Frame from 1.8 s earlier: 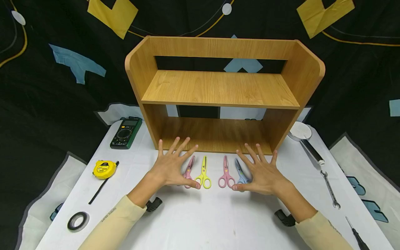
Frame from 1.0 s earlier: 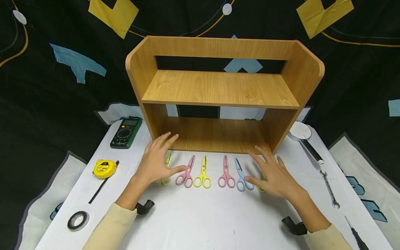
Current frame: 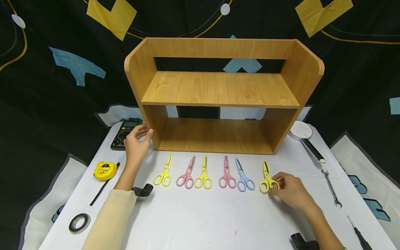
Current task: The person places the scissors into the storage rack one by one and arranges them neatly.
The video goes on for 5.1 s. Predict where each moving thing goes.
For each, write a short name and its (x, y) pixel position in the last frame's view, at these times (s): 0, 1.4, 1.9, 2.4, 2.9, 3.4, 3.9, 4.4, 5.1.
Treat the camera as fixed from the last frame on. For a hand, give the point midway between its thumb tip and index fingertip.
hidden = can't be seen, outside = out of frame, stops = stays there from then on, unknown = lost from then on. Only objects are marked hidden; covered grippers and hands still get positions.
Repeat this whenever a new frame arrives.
yellow craft scissors: (268, 179) (167, 89) (161, 89) stops
blue craft scissors: (243, 177) (243, 177) (243, 177) (243, 177) (243, 177) (243, 177) (243, 177) (247, 162) (207, 95)
right hand: (264, 185) (163, 90) (163, 92) (210, 122) (238, 170) (240, 182) (242, 182) (247, 166) (207, 99)

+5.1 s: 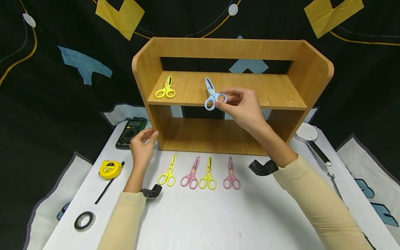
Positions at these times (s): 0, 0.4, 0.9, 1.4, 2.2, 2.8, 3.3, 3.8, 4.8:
blue craft scissors: (214, 96) (191, 85) (186, 88) stops
pink craft scissors: (231, 175) (231, 175) (231, 175) (231, 175) (231, 175) (231, 175) (233, 176) (233, 160) (211, 89)
right hand: (213, 100) (189, 87) (183, 92) (187, 92) (229, 158) (230, 180) (231, 181) (233, 165) (208, 89)

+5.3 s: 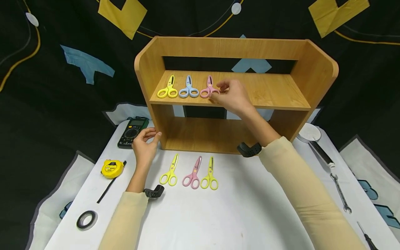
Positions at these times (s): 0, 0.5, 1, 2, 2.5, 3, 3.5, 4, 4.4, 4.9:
yellow craft scissors: (210, 176) (210, 176) (210, 176) (211, 175) (215, 174) (235, 136) (241, 91) (232, 88) stops
right hand: (209, 91) (229, 109) (222, 158) (209, 183) (215, 178) (237, 144) (241, 96) (232, 92) (233, 92) (225, 137)

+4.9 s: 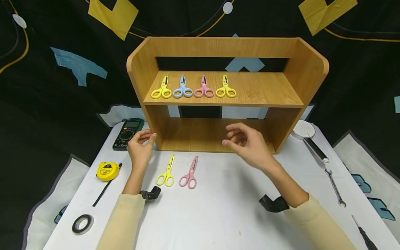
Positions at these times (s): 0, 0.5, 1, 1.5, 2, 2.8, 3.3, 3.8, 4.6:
pink craft scissors: (191, 174) (191, 174) (191, 174) (195, 175) (222, 145) (248, 88) stops
right hand: (220, 136) (194, 173) (185, 184) (193, 179) (223, 153) (248, 89) (246, 90) (216, 139) (165, 179)

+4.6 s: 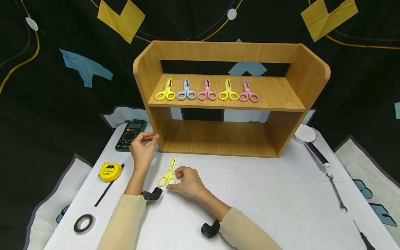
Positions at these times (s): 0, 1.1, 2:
yellow craft scissors: (169, 174) (187, 171) (276, 93)
right hand: (167, 180) (188, 174) (277, 98)

